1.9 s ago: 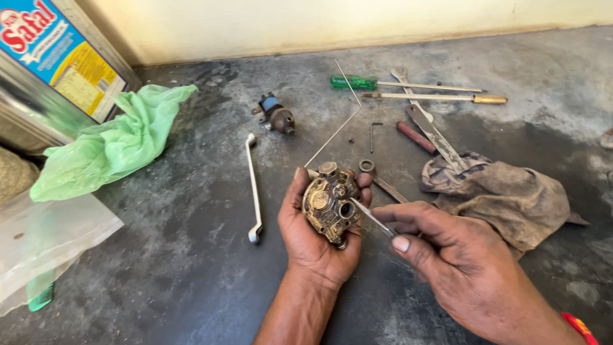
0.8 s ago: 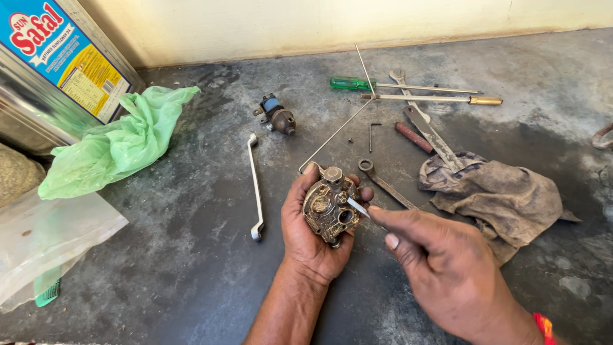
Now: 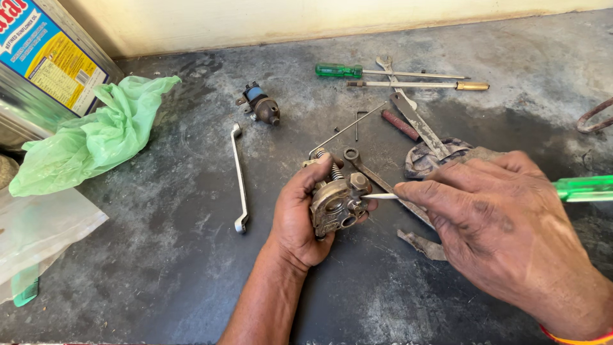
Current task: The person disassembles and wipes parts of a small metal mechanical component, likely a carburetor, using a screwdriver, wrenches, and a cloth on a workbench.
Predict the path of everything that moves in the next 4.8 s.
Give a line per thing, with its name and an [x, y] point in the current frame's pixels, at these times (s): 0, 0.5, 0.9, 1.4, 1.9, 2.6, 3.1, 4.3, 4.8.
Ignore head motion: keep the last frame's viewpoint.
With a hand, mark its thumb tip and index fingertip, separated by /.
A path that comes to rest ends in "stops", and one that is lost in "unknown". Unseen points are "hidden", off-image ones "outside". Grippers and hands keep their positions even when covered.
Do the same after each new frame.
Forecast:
metal carburetor-like part with bent wire rod: [337, 201] [312, 167] [340, 172] [347, 176] [348, 178] [344, 177] [322, 168] [342, 173] [347, 180]
green-handled screwdriver with yellow-sleeved shaft: hidden outside [499, 223] stops
long dark ring spanner: [393, 192] [393, 192] [398, 202] [414, 134] [347, 179] [345, 181] [394, 181] [385, 169] [363, 177]
left hand: [321, 156]/[351, 163] [329, 152]/[308, 147] [360, 178]/[335, 150] [363, 185]/[344, 152] [356, 187]/[345, 148] [355, 186]/[341, 150] [344, 159]/[331, 152] [353, 178]/[341, 149] [358, 191]/[343, 157]
right hand: [440, 215]/[405, 181] [465, 165]/[458, 152] [416, 222]/[433, 204] [456, 179]/[457, 144] [401, 195]/[389, 159] [398, 201]/[384, 166] [426, 186]/[418, 152] [422, 195]/[415, 158] [411, 196]/[400, 165]

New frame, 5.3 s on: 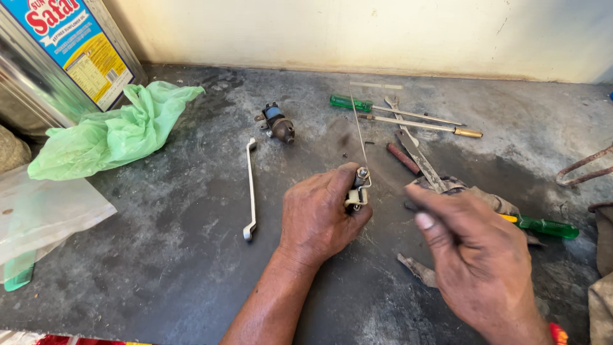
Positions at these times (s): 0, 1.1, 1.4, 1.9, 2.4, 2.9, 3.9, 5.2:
metal carburetor-like part with bent wire rod: [357, 194] [353, 191] [355, 192] [367, 200] [367, 199] [369, 198] stops
long dark ring spanner: [397, 187] [410, 187] [467, 177] [461, 195] [432, 179] [409, 168] [452, 116] [436, 111]
left hand: [364, 201]/[356, 166] [359, 202]/[353, 170] [359, 206]/[355, 180] [375, 212]/[366, 187] [367, 216]/[362, 191] [370, 214]/[364, 186] stops
right hand: [417, 215]/[412, 187] [426, 207]/[417, 183] [458, 197]/[435, 191] [481, 187]/[466, 173] [402, 182]/[433, 203] [401, 173]/[422, 180] [376, 171]/[383, 162] [379, 176]/[382, 167]

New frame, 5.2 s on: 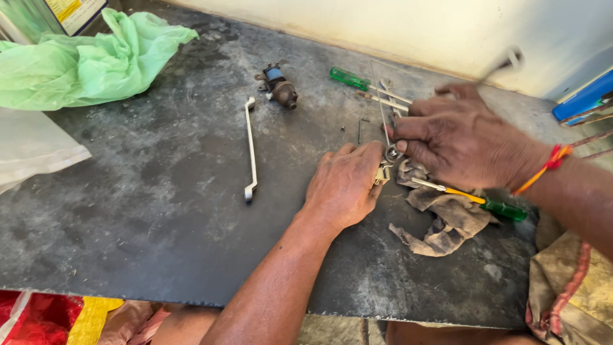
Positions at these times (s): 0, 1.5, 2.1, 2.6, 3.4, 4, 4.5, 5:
metal carburetor-like part with bent wire rod: [382, 171] [386, 162] [347, 158] [353, 168] [362, 173] [355, 171] [364, 166] [374, 155]
long dark ring spanner: [465, 96] [431, 151] [430, 156] [429, 171] [400, 167] [401, 168] [401, 160] [465, 148]
left hand: [379, 186]/[377, 158] [381, 180]/[382, 144] [311, 116]/[350, 123] [318, 124]/[365, 132] [328, 126]/[374, 139] [326, 134]/[368, 141] [340, 113]/[380, 127] [397, 159]/[380, 135]
right hand: [399, 150]/[399, 143] [435, 142]/[422, 117] [438, 180]/[445, 141] [423, 172]/[437, 154] [400, 183]/[411, 163] [399, 176]/[406, 157] [404, 172]/[411, 153] [465, 161]/[477, 139]

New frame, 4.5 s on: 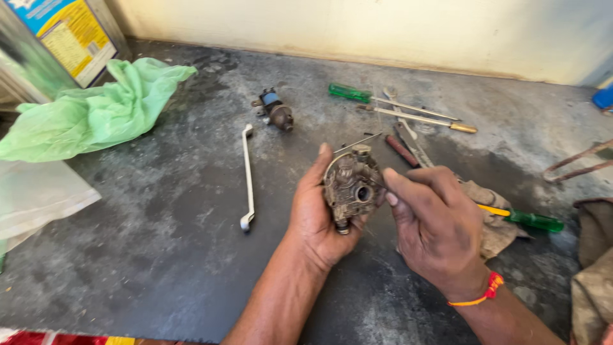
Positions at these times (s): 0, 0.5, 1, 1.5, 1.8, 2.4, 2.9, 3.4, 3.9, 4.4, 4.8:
metal carburetor-like part with bent wire rod: [351, 188] [361, 176] [370, 190] [381, 201] [384, 204] [390, 214] [378, 195] [371, 186] [373, 189] stops
long dark ring spanner: [383, 182] [458, 162] [429, 174] [466, 203] [482, 191] [466, 179] [405, 264] [424, 246] [449, 182] [449, 182] [393, 192]
left hand: [322, 135]/[364, 146] [387, 178]/[366, 155] [397, 208]/[378, 171] [401, 217]/[381, 191] [398, 218]/[385, 193] [383, 217]/[390, 197] [363, 192]/[364, 183] [361, 201]/[358, 180] [359, 190]/[365, 174] [365, 194]/[370, 181] [362, 192]/[367, 176]
right hand: [390, 195]/[391, 175] [460, 176]/[470, 152] [441, 188]/[435, 170] [425, 196]/[432, 194] [429, 192]/[437, 188] [426, 202]/[426, 179] [397, 219]/[375, 204] [416, 204]/[405, 202] [405, 184]/[411, 180] [395, 191]/[400, 179] [397, 192]/[396, 211]

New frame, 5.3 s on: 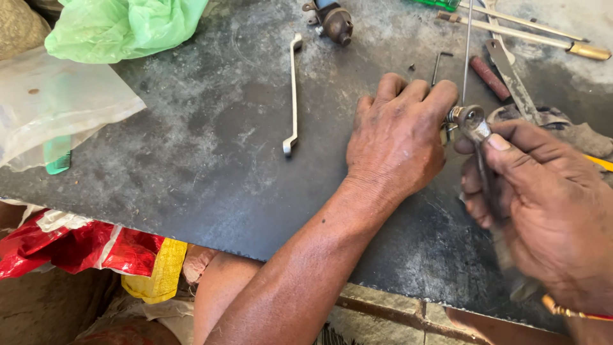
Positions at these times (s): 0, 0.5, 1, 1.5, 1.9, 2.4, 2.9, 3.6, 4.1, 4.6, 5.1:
metal carburetor-like part with bent wire rod: [450, 123] [451, 131] [453, 137] [451, 141] [453, 136] [448, 127] [449, 113] [451, 133] [449, 115] [441, 119] [437, 110]
long dark ring spanner: [494, 198] [495, 127] [487, 130] [576, 109] [573, 135] [499, 179] [509, 188] [607, 82] [472, 198] [556, 132] [556, 182]
left hand: [428, 131]/[443, 109] [435, 126]/[447, 108] [438, 128]/[452, 118] [443, 134]/[460, 115] [444, 130]/[459, 109] [437, 132]/[449, 103] [439, 121]/[444, 97] [441, 129]/[456, 112] [443, 127]/[450, 95] [430, 119]/[436, 100] [452, 132]/[433, 105]
right hand: [489, 139]/[463, 144] [499, 122]/[494, 113] [490, 125]/[484, 114] [495, 136]/[498, 114] [493, 130]/[494, 117] [486, 126]/[466, 140] [519, 136]/[493, 132] [502, 129]/[496, 112] [485, 142]/[456, 147] [505, 131]/[506, 128] [603, 74]/[551, 97]

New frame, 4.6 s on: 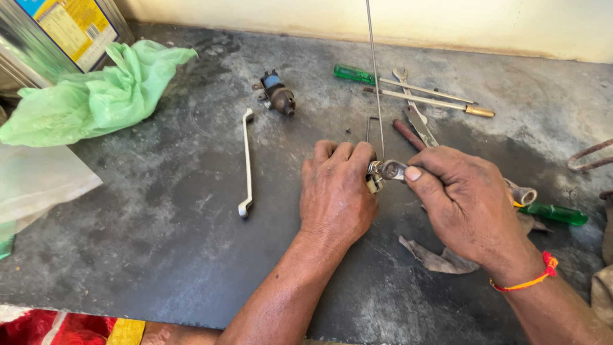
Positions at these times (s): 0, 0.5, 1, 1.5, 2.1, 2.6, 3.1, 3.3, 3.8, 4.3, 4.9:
metal carburetor-like part with bent wire rod: [374, 178] [369, 172] [366, 159] [363, 166] [363, 162] [362, 164] [362, 167] [359, 170] [371, 177] [370, 173] [364, 176]
long dark ring spanner: [454, 183] [454, 222] [520, 118] [424, 160] [418, 169] [412, 171] [398, 167] [389, 182] [427, 169] hidden hidden
left hand: [365, 179]/[367, 164] [383, 188]/[365, 168] [375, 175]/[361, 151] [368, 174]/[361, 164] [369, 173]/[357, 168] [372, 176]/[359, 168] [375, 177]/[361, 166] [372, 181]/[363, 165] [376, 191]/[375, 162] [385, 190]/[369, 162] [386, 195]/[361, 165]
right hand: [420, 185]/[422, 182] [462, 145]/[436, 161] [487, 177]/[500, 116] [430, 201]/[425, 158] [421, 192]/[422, 149] [416, 193]/[416, 143] [410, 196]/[406, 153] [397, 204]/[386, 162] [433, 195]/[426, 158] [470, 157]/[474, 133] [397, 127]/[396, 116]

